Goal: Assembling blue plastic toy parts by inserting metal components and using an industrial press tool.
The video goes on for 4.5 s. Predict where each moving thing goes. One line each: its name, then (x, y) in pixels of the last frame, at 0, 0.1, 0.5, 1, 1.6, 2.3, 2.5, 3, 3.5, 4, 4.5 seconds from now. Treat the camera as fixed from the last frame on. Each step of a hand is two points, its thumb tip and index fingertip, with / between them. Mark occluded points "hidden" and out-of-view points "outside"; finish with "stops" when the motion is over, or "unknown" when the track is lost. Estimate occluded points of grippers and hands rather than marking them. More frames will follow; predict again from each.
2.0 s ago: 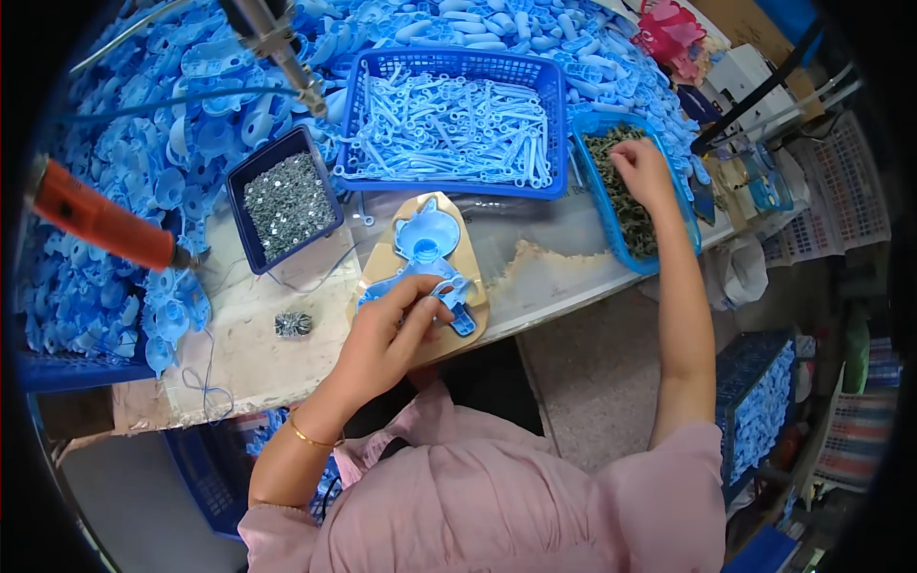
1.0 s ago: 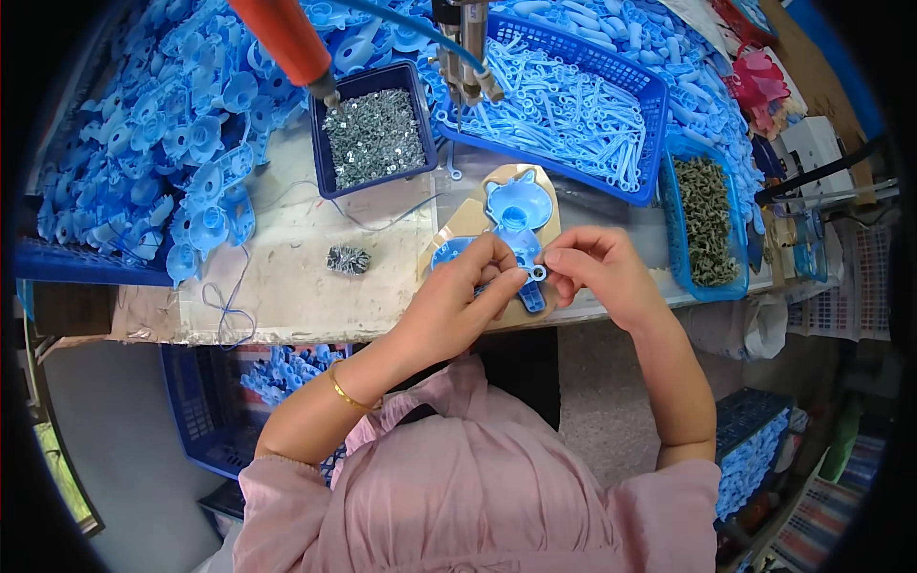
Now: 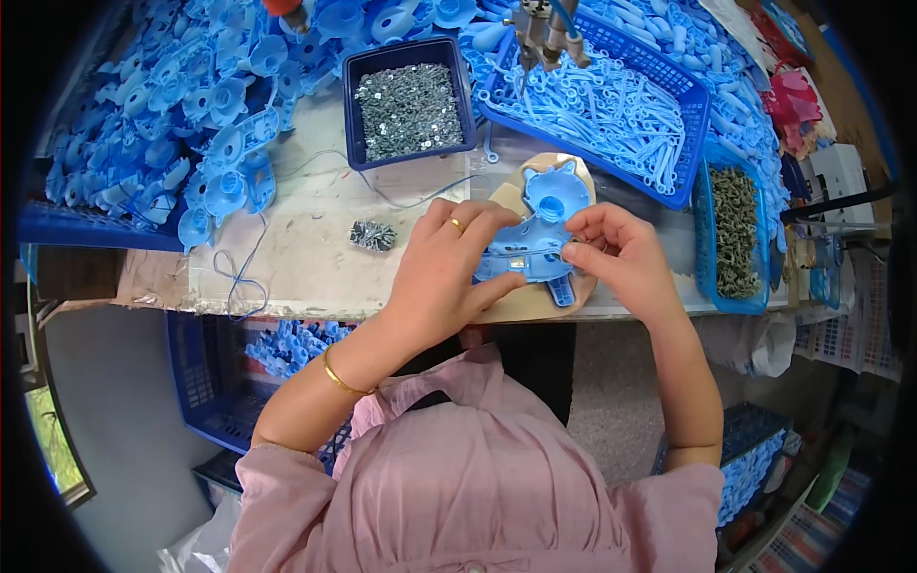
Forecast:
orange electric screwdriver: (285, 9) (285, 9) (285, 9) (285, 9) (345, 3) (482, 1) (528, 12) (552, 46) (559, 113) (559, 129) (518, 65)
small metal spring: (565, 248) (555, 247) (552, 259) (548, 257) (545, 254) (545, 254) (545, 254) (545, 254) hidden hidden hidden
left hand: (515, 271)/(514, 224) (505, 273)/(505, 223) (497, 262)/(498, 231) (498, 255)/(489, 251) (375, 161)/(366, 164) (435, 165)/(421, 162) (467, 217)/(453, 203) (490, 251)/(480, 209) (507, 279)/(489, 209) (504, 279)/(485, 209) (500, 273)/(473, 216)
right hand: (566, 251)/(567, 229) (556, 250)/(560, 230) (556, 253)/(555, 236) (551, 251)/(550, 236) (243, 26)/outside (372, 70)/(389, 43) (401, 74)/(414, 48) (436, 113)/(440, 76) (473, 157)/(481, 131) (474, 170)/(478, 174) (426, 148)/(432, 116)

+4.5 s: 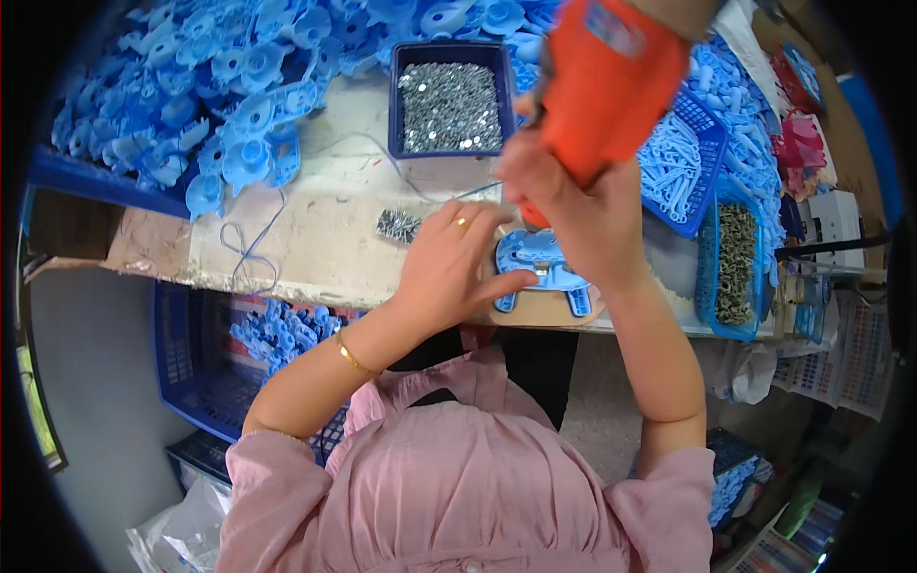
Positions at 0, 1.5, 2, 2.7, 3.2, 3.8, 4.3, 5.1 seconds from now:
orange electric screwdriver: (605, 93) outside stops
black pneumatic press tool with hoses: hidden (724, 186) (701, 199) outside stops
blue cat-shaped toy shell: (545, 254) (545, 254) (545, 254) (446, 353) hidden hidden hidden hidden
small blue toy leg: (579, 302) (579, 302) (579, 302) (414, 408) hidden hidden hidden hidden
small blue toy leg: hidden hidden hidden hidden hidden (666, 269) (593, 286) (570, 284)
left hand: (527, 277)/(509, 219) (553, 295)/(560, 279) (549, 292)/(552, 279) (396, 379)/(399, 362) (412, 367)/(410, 318) (600, 295)/(647, 245) (565, 299)/(592, 276) (548, 300)/(562, 274)
right hand: (511, 149)/(513, 120) (745, 155)/(720, 161) (699, 149)/(719, 86) (759, 56)/(751, 45) (701, 107)/(688, 91) (642, 280)/(651, 261) (718, 102)/(718, 96) (734, 106)/(725, 109)

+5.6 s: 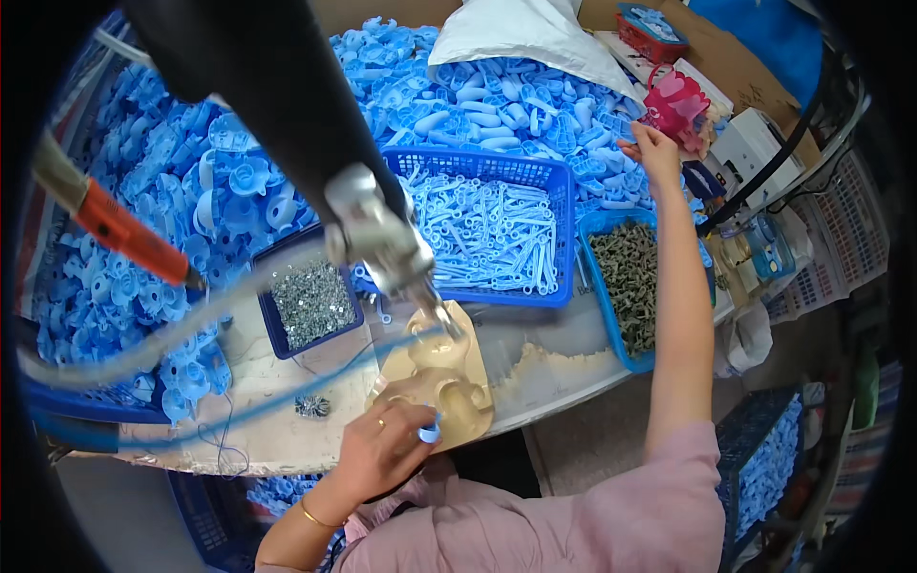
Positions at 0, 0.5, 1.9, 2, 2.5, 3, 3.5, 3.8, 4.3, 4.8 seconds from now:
blue cat-shaped toy shell: hidden hidden (399, 373) (428, 373) stops
small blue toy leg: (430, 430) (399, 413) (392, 435) stops
thin blue rod with ring end: hidden hidden hidden hidden hidden hidden (512, 253) (446, 356) (460, 395) (452, 405)
left hand: (430, 444)/(429, 419) (409, 439)/(408, 413) (363, 449)/(324, 380) (398, 439)/(356, 373) (411, 435)/(387, 375) (418, 429)/(409, 386) (427, 394)/(424, 363) (420, 370)/(422, 334) (455, 397)/(467, 395) (450, 404)/(459, 397)
right hand: (628, 123)/(624, 127) (466, 388)/(464, 373) (437, 425)/(416, 411) (452, 419)/(429, 408) (447, 419)/(424, 405) (480, 259)/(481, 253) (516, 254)/(519, 250) (476, 355)/(471, 345) (620, 264)/(623, 257) (614, 264)/(612, 260)

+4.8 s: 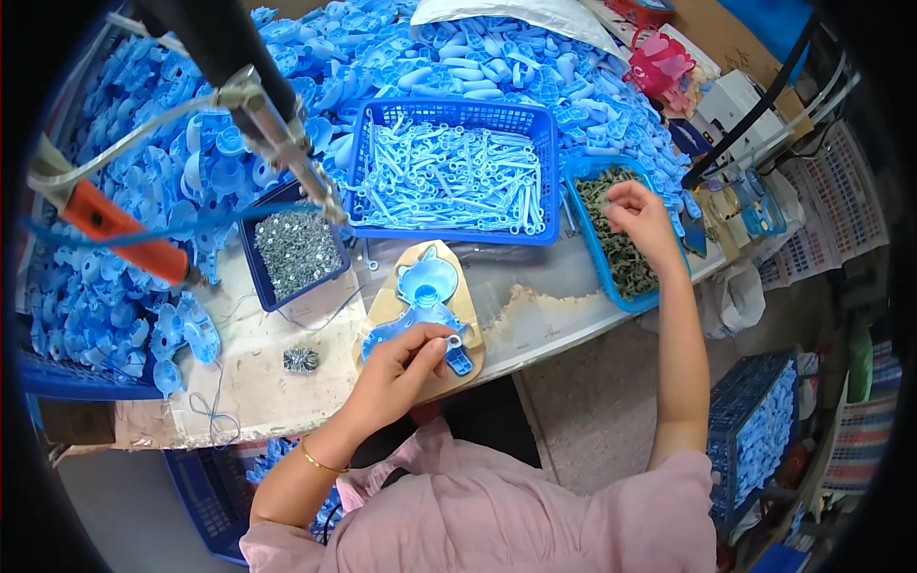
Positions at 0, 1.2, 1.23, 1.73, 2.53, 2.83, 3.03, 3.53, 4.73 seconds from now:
orange electric screwdriver: (126, 233) (126, 233) (126, 233) (126, 233) (126, 233) (165, 192) (185, 169) (228, 170) (298, 189)
thin blue rod with ring end: (444, 342) (427, 337) (425, 334) (416, 335) (382, 346) (364, 352) stops
small metal spring: (606, 206) (444, 332) (445, 327) (442, 328) hidden hidden hidden (443, 331) (443, 331)
left hand: (442, 344)/(452, 339) (432, 355)/(420, 329) (426, 354)/(410, 322) (400, 351)/(389, 330) (392, 345)/(376, 329) (302, 297)/(294, 302) (309, 270)/(297, 263) (313, 259)/(306, 255) (391, 323)/(376, 313)
right hand: (605, 208)/(603, 204) (451, 340)/(445, 328) (450, 335)/(445, 322) (448, 323)/(443, 306) (246, 295)/(234, 247) (167, 232)/(160, 172) (180, 225)/(189, 167) (219, 229)/(222, 170) (273, 267)/(269, 225)

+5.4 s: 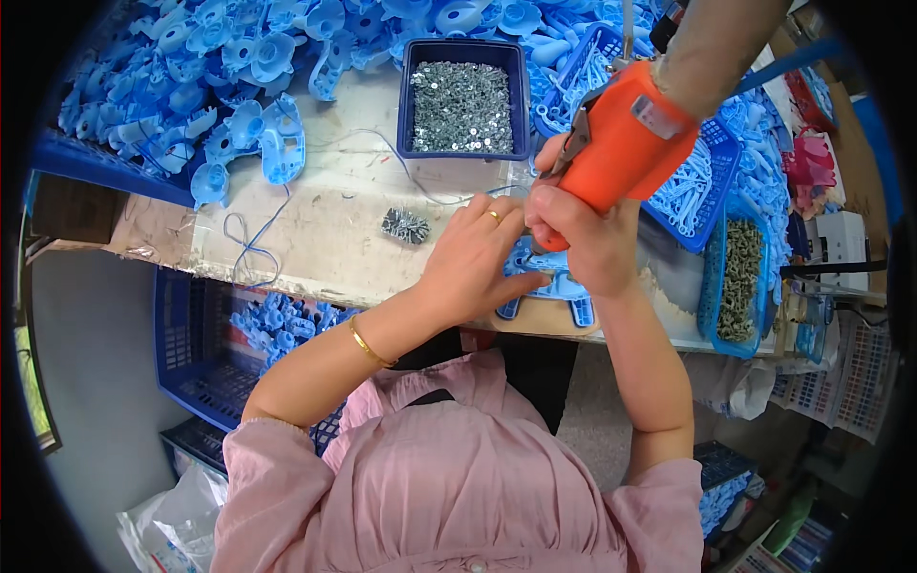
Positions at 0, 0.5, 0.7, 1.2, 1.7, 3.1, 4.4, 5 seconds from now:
orange electric screwdriver: (619, 150) (620, 162) (601, 111) (392, 2) stops
black pneumatic press tool with hoses: (668, 29) (668, 29) (660, 28) (647, 26) (745, 190) outside stops
small blue toy leg: hidden hidden hidden hidden hidden hidden (605, 288) (553, 253)
left hand: (534, 281)/(534, 220) (537, 269)/(533, 215) (537, 271)/(529, 218) (546, 312)/(561, 286) (554, 304)/(562, 289) (419, 362)/(437, 318) (545, 320)/(566, 290) (495, 288)/(516, 257)
right hand: (540, 190)/(544, 157) (545, 189)/(557, 184) (521, 185)/(520, 146) unknown

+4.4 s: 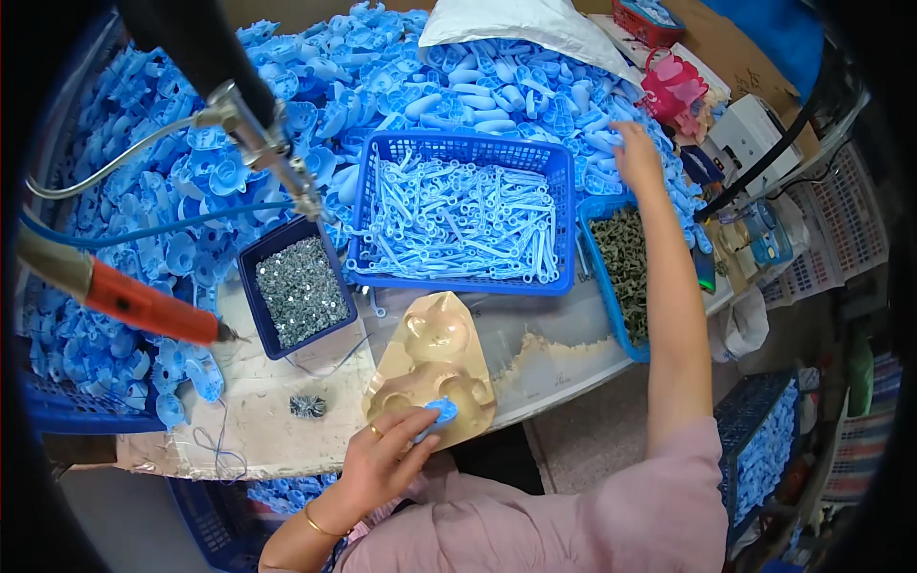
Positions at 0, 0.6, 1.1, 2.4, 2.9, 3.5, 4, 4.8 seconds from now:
blue cat-shaped toy shell: hidden hidden hidden hidden (144, 236) (290, 471) (412, 381) (422, 375)
blue cat-shaped toy shell: hidden hidden hidden hidden (214, 201) (236, 334) stops
small blue toy leg: (437, 415) (384, 407) (390, 409) (376, 437) stops
left hand: (433, 440)/(432, 413) (381, 432)/(381, 406) (388, 434)/(387, 409) (252, 330)/(240, 304) (176, 259)/(158, 256) (234, 463)/(263, 457) (410, 438)/(369, 377) (408, 436)/(388, 380)
right hand: (614, 138)/(612, 125) (644, 139)/(646, 130) (601, 128)/(593, 120) (492, 408)/(472, 404) (472, 405)/(458, 402) (354, 466)/(321, 422) (442, 415)/(419, 403) (452, 406)/(426, 389)

